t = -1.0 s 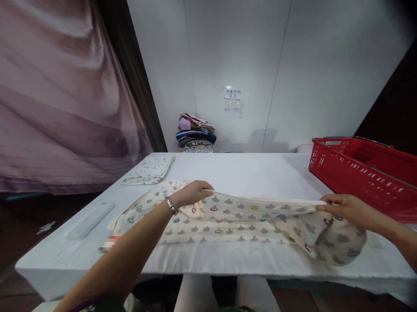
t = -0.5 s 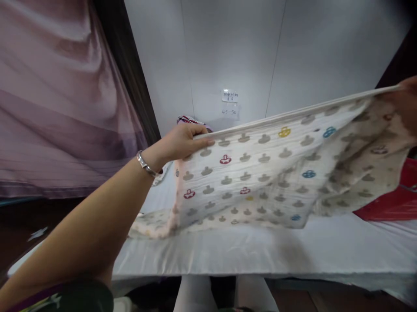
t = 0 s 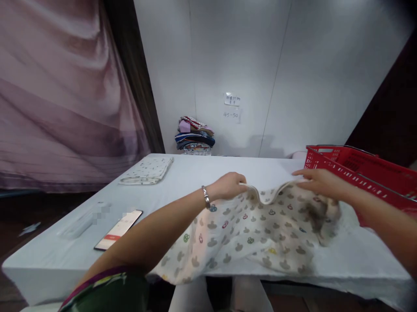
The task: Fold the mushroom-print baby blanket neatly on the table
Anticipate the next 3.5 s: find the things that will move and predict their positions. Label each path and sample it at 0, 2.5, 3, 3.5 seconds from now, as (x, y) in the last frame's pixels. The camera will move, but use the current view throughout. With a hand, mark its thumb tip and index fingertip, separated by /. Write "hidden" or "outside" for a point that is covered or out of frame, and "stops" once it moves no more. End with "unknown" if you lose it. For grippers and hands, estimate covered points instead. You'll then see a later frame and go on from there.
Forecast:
cream mushroom-print baby blanket: (255, 232) (280, 220) (252, 205) (236, 196)
left hand: (249, 188)/(245, 191) (217, 158)/(216, 161) unknown

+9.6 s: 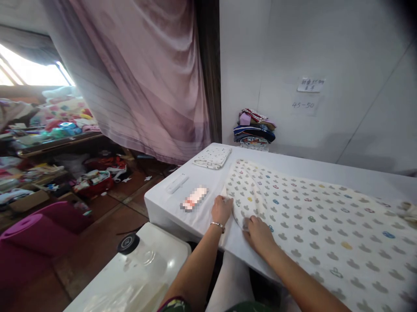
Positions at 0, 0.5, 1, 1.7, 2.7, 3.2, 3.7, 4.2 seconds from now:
cream mushroom-print baby blanket: (316, 227) (310, 227) (305, 222) (293, 214) (247, 193) (248, 195) (240, 190) (247, 193)
left hand: (231, 199)/(225, 200) (224, 196)/(225, 198) (214, 184)/(216, 185) (205, 194)/(205, 198) (204, 197)/(207, 199) (203, 203)/(206, 200) (187, 194)/(191, 194) (190, 198)/(193, 199)
right hand: (247, 230)/(244, 224) (248, 217)/(244, 216) (252, 217)/(248, 216) (239, 225)/(236, 229) unknown

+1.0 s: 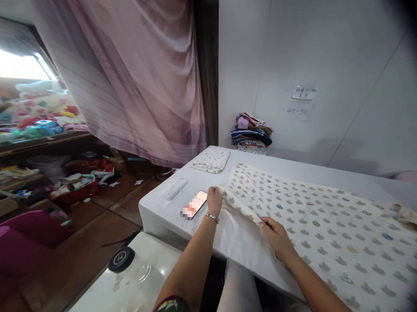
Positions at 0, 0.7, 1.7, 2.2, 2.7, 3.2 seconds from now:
cream mushroom-print baby blanket: (316, 227) (303, 219) (252, 197) (251, 199) (244, 194) (253, 198)
left hand: (217, 189)/(219, 189) (208, 199)/(208, 203) (207, 203)/(209, 204) (205, 209)/(208, 205) (189, 199)/(193, 199) (194, 204)/(197, 205)
right hand: (260, 223)/(255, 221) (247, 232)/(244, 236) unknown

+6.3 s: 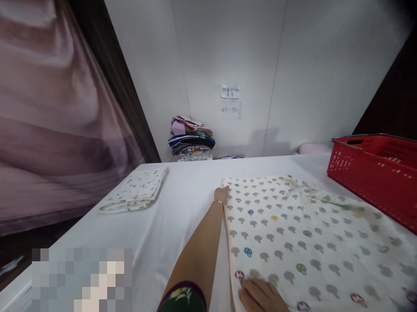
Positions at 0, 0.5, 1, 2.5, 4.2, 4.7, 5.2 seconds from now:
cream mushroom-print baby blanket: (306, 243) (270, 232) (235, 234) (241, 229) (234, 226) (230, 223) (235, 230)
left hand: (226, 187)/(223, 188) (203, 181)/(203, 180) (182, 194)/(177, 190) (204, 227)/(201, 215) (266, 282)/(264, 258) unknown
right hand: outside/(238, 295) (200, 297)/(193, 281) (201, 283)/(194, 278) (301, 184)/(297, 192) (282, 193)/(276, 188) (274, 178)/(271, 177) (272, 182)/(269, 182)

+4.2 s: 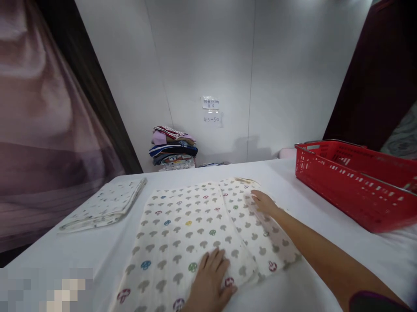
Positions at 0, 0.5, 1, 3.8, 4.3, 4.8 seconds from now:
cream mushroom-print baby blanket: (205, 234) (208, 232) (210, 238) (231, 220) (247, 221) (236, 220)
right hand: (253, 197)/(249, 193) (250, 183)/(248, 183) (246, 187)/(243, 187) (280, 231)/(277, 219) (311, 229)/(310, 221) (311, 230)/(310, 223)

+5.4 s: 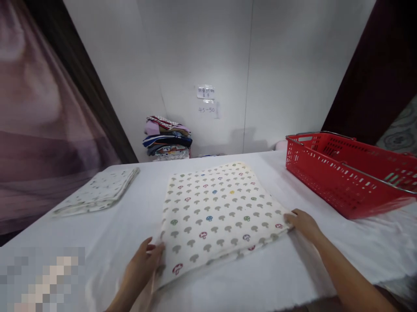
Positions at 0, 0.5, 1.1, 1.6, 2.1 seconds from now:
cream mushroom-print baby blanket: (218, 212) (219, 212) (217, 214) (198, 237) (197, 236)
left hand: (160, 242)/(153, 240) (169, 289)/(158, 252) (144, 288)/(149, 258) outside/(104, 293) (184, 274)/(191, 259)
right hand: (287, 214)/(289, 215) (287, 213)/(290, 213) (288, 216)/(290, 210) (285, 268)/(284, 248) (267, 217)/(268, 219)

